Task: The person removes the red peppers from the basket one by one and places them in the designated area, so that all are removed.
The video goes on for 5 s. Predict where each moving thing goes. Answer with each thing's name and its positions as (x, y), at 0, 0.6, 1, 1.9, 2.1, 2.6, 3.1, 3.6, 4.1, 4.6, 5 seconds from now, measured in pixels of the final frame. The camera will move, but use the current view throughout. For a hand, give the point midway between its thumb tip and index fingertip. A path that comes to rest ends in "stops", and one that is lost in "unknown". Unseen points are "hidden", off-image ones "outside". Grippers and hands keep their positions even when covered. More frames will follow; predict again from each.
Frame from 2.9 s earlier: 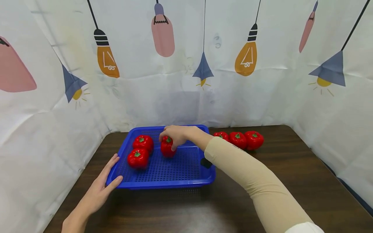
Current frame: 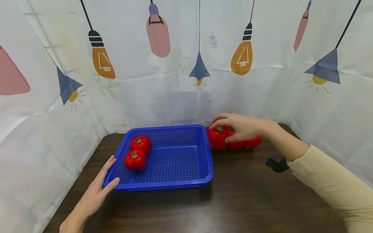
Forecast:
red bell pepper: (219, 138) (223, 143) (224, 150) (223, 155) (222, 156) (222, 157) (221, 157) (220, 153) stops
right hand: (213, 136) (218, 144) (219, 151) (218, 157) (218, 157) (217, 159) (217, 158) (218, 153) (213, 141) (197, 136) (185, 137)

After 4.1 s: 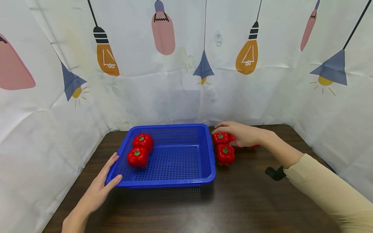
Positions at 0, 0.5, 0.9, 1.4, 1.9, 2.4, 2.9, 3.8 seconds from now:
right hand: (216, 140) (201, 135) (188, 136) (169, 145) (149, 151) (137, 157) (131, 161) (132, 165)

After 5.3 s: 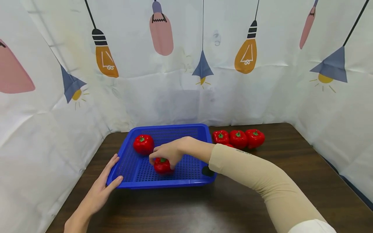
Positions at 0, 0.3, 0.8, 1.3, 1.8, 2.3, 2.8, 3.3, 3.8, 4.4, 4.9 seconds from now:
red bell pepper: (163, 165) (166, 163) (169, 157) (180, 147) (191, 140) (204, 135) (218, 132) (232, 134) (243, 137) (245, 146) (245, 150)
right hand: (157, 168) (160, 166) (163, 159) (173, 149) (186, 142) (200, 136) (215, 133) (228, 133) (242, 138) (244, 147) (244, 152)

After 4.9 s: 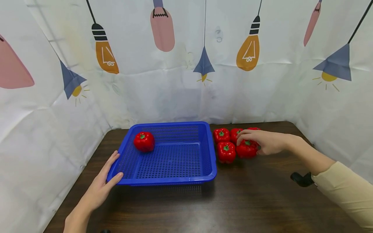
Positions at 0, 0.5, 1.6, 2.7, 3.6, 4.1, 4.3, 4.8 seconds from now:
right hand: (245, 150) (245, 153) (241, 152) (217, 134) (181, 132) (161, 137) (156, 140) (144, 142)

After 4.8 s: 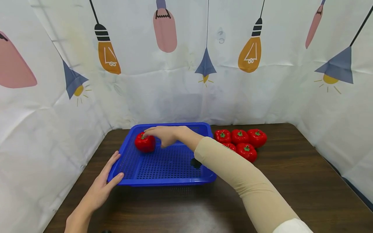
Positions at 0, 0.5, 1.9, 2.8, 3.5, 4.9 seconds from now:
red bell pepper: (145, 142) (145, 143) (148, 144) (153, 145) (162, 151) (184, 145)
right hand: (146, 143) (139, 143) (138, 146) (143, 148) (151, 154) (175, 148)

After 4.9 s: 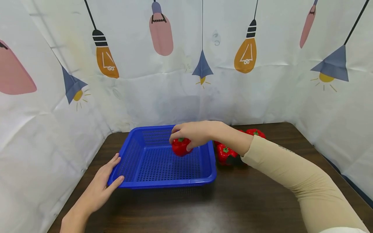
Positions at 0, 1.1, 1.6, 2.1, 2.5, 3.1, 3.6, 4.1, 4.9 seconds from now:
red bell pepper: (182, 146) (217, 135) (234, 133) (250, 134) (261, 136) (266, 144) (265, 149) (263, 151) (263, 152)
right hand: (173, 149) (212, 139) (230, 137) (246, 137) (257, 139) (262, 147) (261, 151) (259, 154) (258, 155)

